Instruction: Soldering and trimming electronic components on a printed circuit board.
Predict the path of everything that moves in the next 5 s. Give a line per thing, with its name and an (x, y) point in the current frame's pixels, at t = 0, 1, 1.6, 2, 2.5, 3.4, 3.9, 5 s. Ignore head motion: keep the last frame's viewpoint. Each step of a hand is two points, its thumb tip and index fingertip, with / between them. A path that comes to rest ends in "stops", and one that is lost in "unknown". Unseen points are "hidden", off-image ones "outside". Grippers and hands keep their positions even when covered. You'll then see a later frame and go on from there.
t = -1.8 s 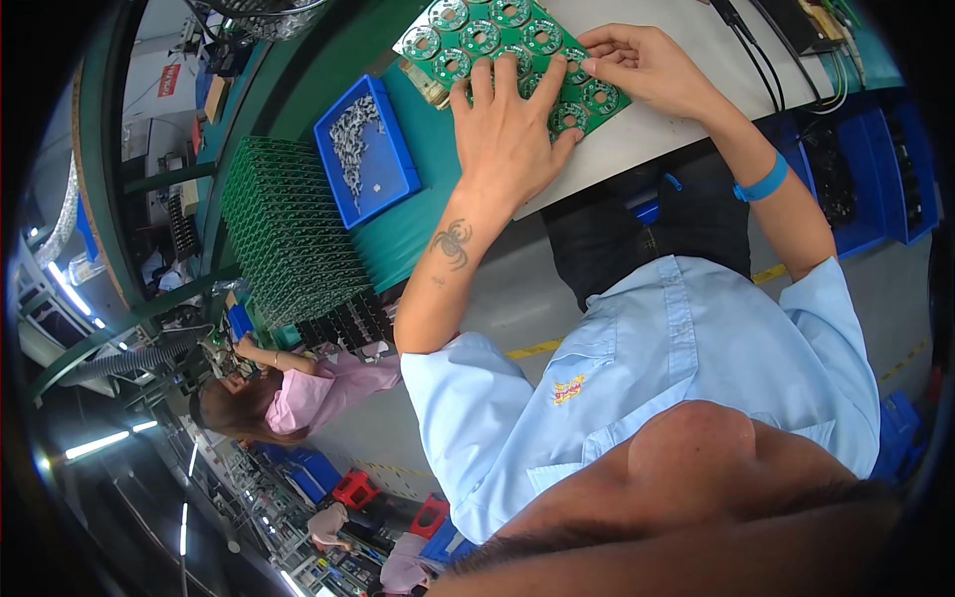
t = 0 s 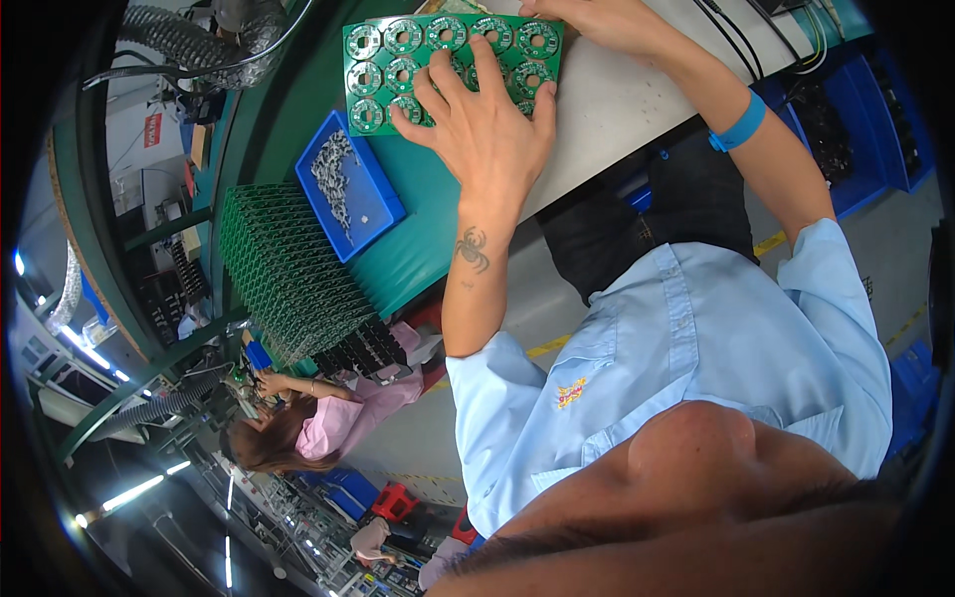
black soldering iron with solder feeder: hidden outside (684, 31) (647, 50) (651, 53) (622, 48) (615, 54) (671, 133)
left hand: (543, 88)/(481, 43) (557, 92)/(504, 41) (558, 94)/(505, 41) (556, 92)/(508, 41) (526, 74)/(509, 46) (541, 89)/(515, 50) (544, 103)/(513, 48) (524, 89)/(491, 42)
right hand: (531, 15)/(519, 15) outside (672, 42)/(678, 4) (619, 63)/(614, 21) (629, 68)/(623, 28) (592, 78)/(583, 28) (591, 84)/(578, 33) (661, 158)/(643, 121)

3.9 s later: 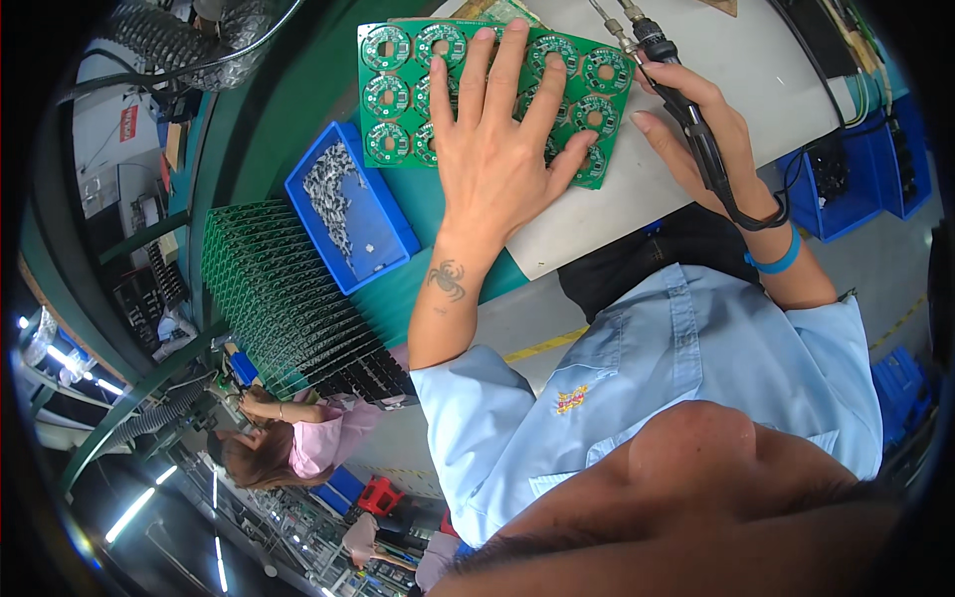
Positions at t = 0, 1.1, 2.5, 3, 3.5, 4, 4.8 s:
black soldering iron with solder feeder: (677, 97) (715, 185) (708, 189) (709, 191) (709, 185) (721, 174) (775, 132)
left hand: (583, 131)/(558, 67) (562, 114)/(532, 56) unknown
right hand: (641, 122)/(644, 68) (698, 206)/(693, 173) (693, 207)/(683, 178) (694, 209)/(683, 178) (695, 208)/(685, 177) (709, 206)/(696, 159) (754, 139)/(757, 96)

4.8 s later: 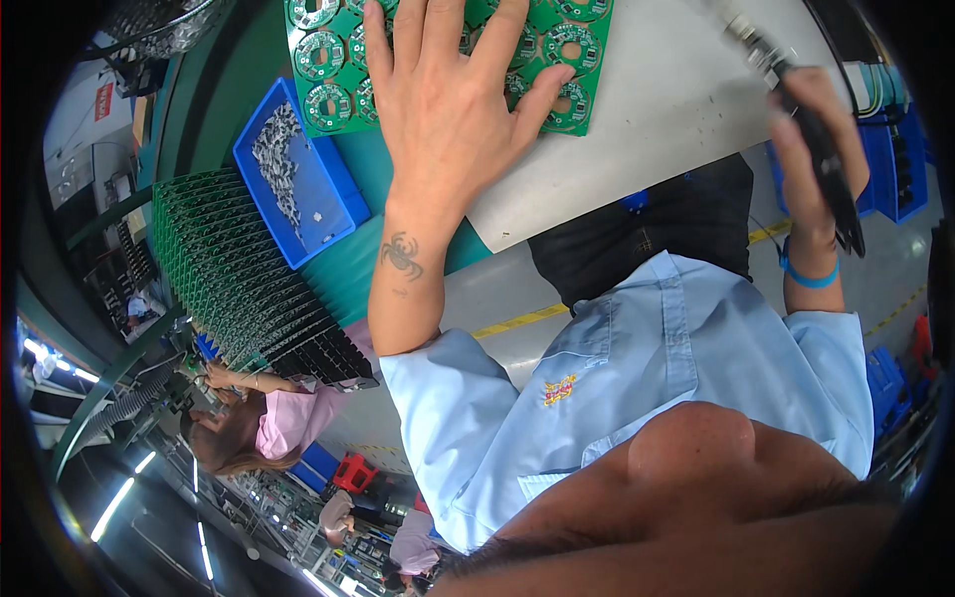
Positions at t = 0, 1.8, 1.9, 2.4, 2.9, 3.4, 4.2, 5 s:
black soldering iron with solder feeder: (797, 104) (744, 140) (752, 135) (780, 109) (727, 148) (739, 141) outside (715, 63)
right hand: (772, 109)/(779, 63) (727, 170)/(720, 120) (739, 159)/(734, 110) (760, 121)/(764, 69) (714, 179)/(705, 128) (724, 170)/(721, 116) outside (688, 70)/(699, 30)

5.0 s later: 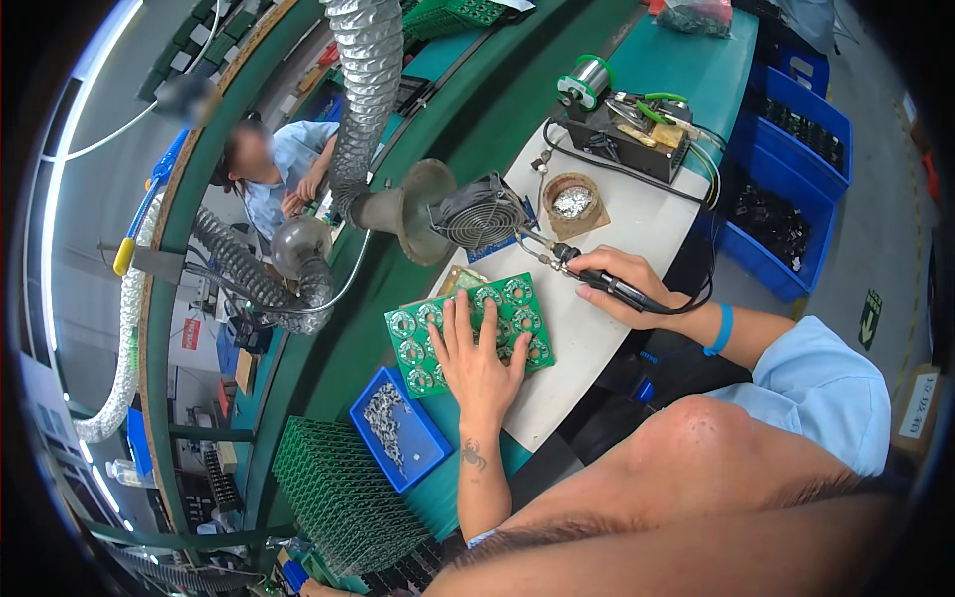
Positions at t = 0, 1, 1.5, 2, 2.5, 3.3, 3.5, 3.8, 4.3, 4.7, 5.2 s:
black soldering iron with solder feeder: (594, 276) (594, 272) (596, 271) (593, 273) (593, 277) (616, 318) (625, 340) (634, 355) (630, 362) (631, 349) (624, 303)
left hand: (525, 333)/(491, 301) (524, 332)/(496, 325) (524, 335)/(497, 326) (520, 340)/(495, 333) (518, 345)/(497, 335) (526, 338)/(497, 322) (528, 340)/(497, 330) stops
right hand: (587, 291)/(573, 267) (586, 289)/(575, 266) (588, 289)/(577, 264) (588, 288)/(576, 264) (590, 288)/(577, 264) (617, 340)/(594, 317) (626, 360)/(604, 342) (636, 369)/(613, 355) (633, 372)/(611, 360) (629, 365)/(611, 350) (616, 320)/(606, 302)

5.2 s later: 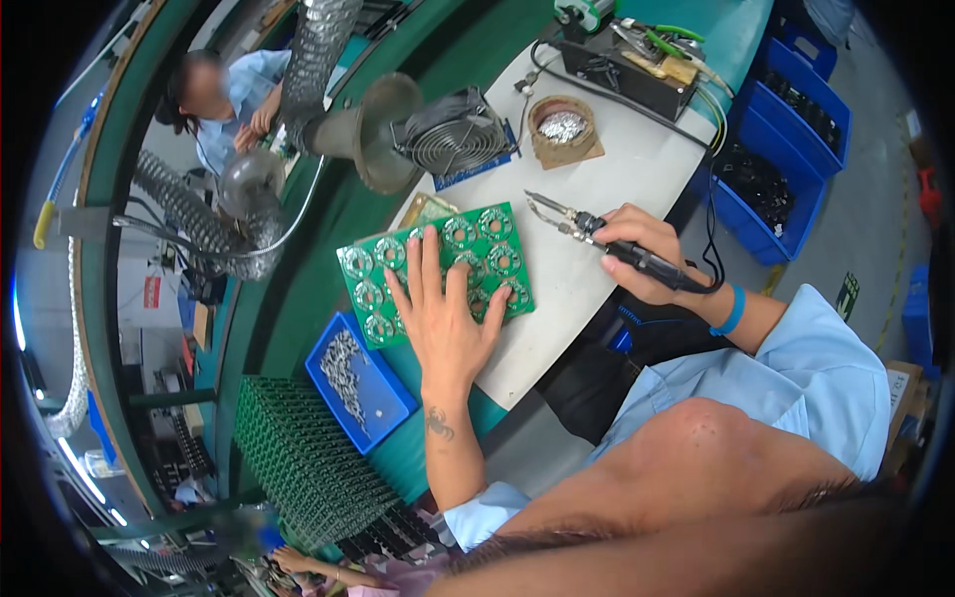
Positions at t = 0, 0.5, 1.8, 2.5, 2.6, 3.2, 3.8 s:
black soldering iron with solder feeder: (618, 246) (611, 246) (616, 245) (627, 244) (628, 244) (628, 249) (628, 316)
right hand: (607, 265)/(598, 243) (602, 263)/(592, 243) (607, 261)/(597, 238) (619, 258)/(607, 234) (618, 258)/(606, 234) (620, 273)/(606, 250) (625, 330)/(602, 314)

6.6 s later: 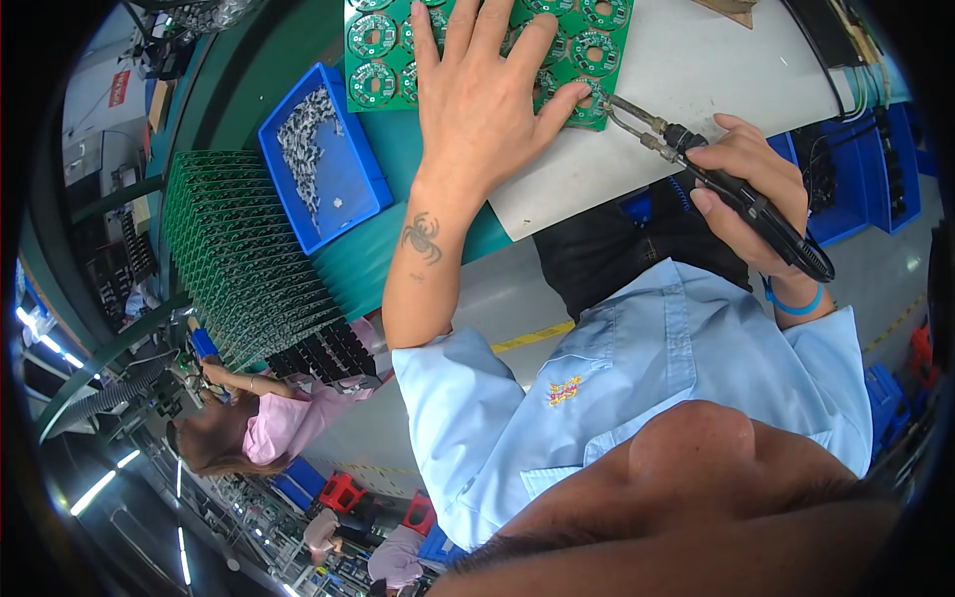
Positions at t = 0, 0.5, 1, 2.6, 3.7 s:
black soldering iron with solder feeder: (721, 179) (732, 173) (782, 112) (763, 137) hidden
right hand: (699, 201)/(688, 161) (714, 190)/(707, 150) (758, 112)/(764, 67) (750, 134)/(755, 89) unknown

